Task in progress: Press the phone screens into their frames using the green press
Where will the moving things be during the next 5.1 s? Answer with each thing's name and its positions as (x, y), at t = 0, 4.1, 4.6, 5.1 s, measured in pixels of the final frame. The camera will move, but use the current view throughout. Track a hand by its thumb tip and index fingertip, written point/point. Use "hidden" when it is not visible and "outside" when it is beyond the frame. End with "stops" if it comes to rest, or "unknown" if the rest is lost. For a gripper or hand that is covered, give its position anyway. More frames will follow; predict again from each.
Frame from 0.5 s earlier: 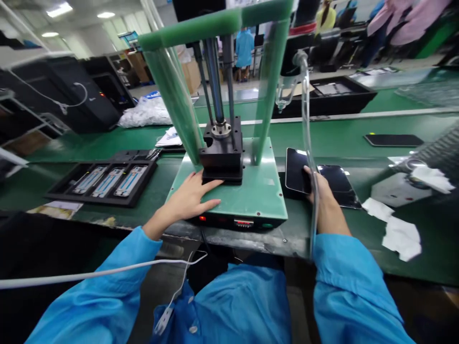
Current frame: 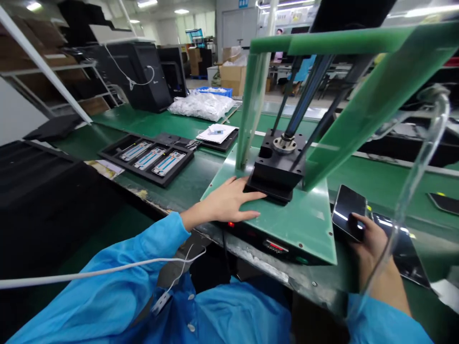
phone screen in frame: hidden hidden (272, 193) (258, 180)
left hand: (259, 216)/(265, 195) (251, 206)/(259, 195) (265, 206)/(268, 188) (254, 185)/(260, 181)

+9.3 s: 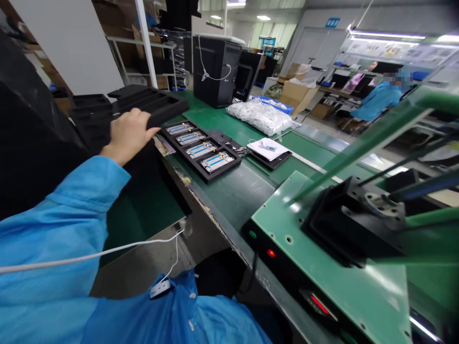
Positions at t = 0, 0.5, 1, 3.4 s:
black foam tray: (149, 104) (205, 144) (207, 144) (218, 149)
phone screen in frame: hidden hidden outside (440, 320)
left hand: (161, 130)/(153, 121) (229, 170)/(220, 161) (229, 172)/(220, 163) (315, 267)/(326, 245)

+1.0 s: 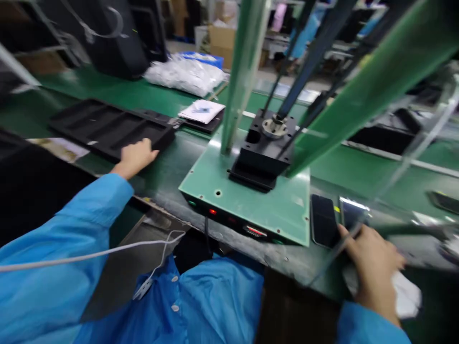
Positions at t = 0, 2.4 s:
phone screen in frame: (354, 218) (332, 198)
left hand: (159, 153)/(146, 147) (242, 206)/(251, 183)
right hand: (348, 225)/(359, 229) (330, 207)/(328, 208)

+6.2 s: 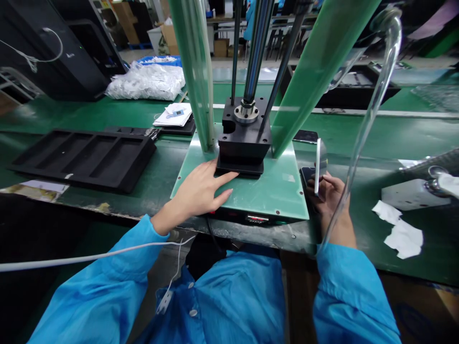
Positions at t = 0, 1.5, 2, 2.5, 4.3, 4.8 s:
phone screen in frame: (318, 167) hidden (323, 168) (323, 169) hidden (352, 254)
left hand: (230, 190)/(235, 174) (229, 190)/(234, 173) (229, 191)/(236, 174) (230, 191)/(236, 174) (234, 196)/(238, 172) (248, 165)/(246, 159)

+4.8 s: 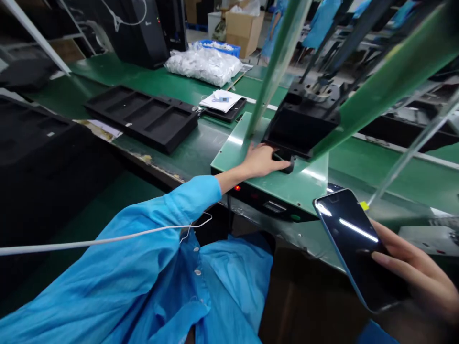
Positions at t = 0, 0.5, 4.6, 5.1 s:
phone screen in frame: (283, 161) (205, 172) (168, 123) (168, 123)
phone screen in frame: (356, 248) (290, 147) hidden hidden
phone screen in frame: hidden (227, 112) (193, 72) (298, 213)
left hand: (285, 157)/(282, 154) (179, 179)/(187, 178) (194, 59)/(182, 73) (293, 207)/(289, 200)
right hand: (362, 242)/(357, 218) (292, 149)/(290, 140) (377, 265)/(372, 262) (282, 252)/(291, 227)

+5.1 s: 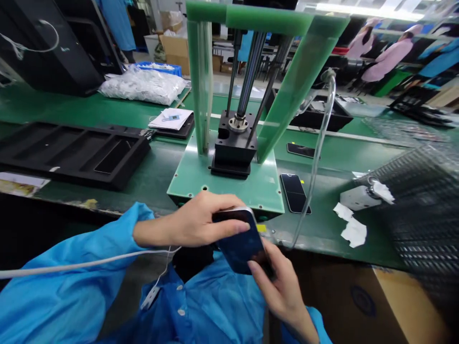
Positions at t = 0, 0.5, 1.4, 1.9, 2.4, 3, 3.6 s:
phone screen in frame: (295, 193) (295, 193) (295, 193) (295, 193) (295, 193) (295, 193) (284, 189)
phone screen in frame: (242, 241) (327, 195) (313, 190) (307, 187) stops
phone screen in frame: (301, 150) (301, 150) (305, 146) (307, 144) hidden hidden (321, 189)
left hand: (244, 227)/(242, 218) (156, 188)/(157, 185) (159, 199)/(162, 198) (161, 199)/(161, 200) (165, 197)/(163, 199) stops
right hand: (257, 266)/(258, 237) (332, 199)/(333, 196) unknown

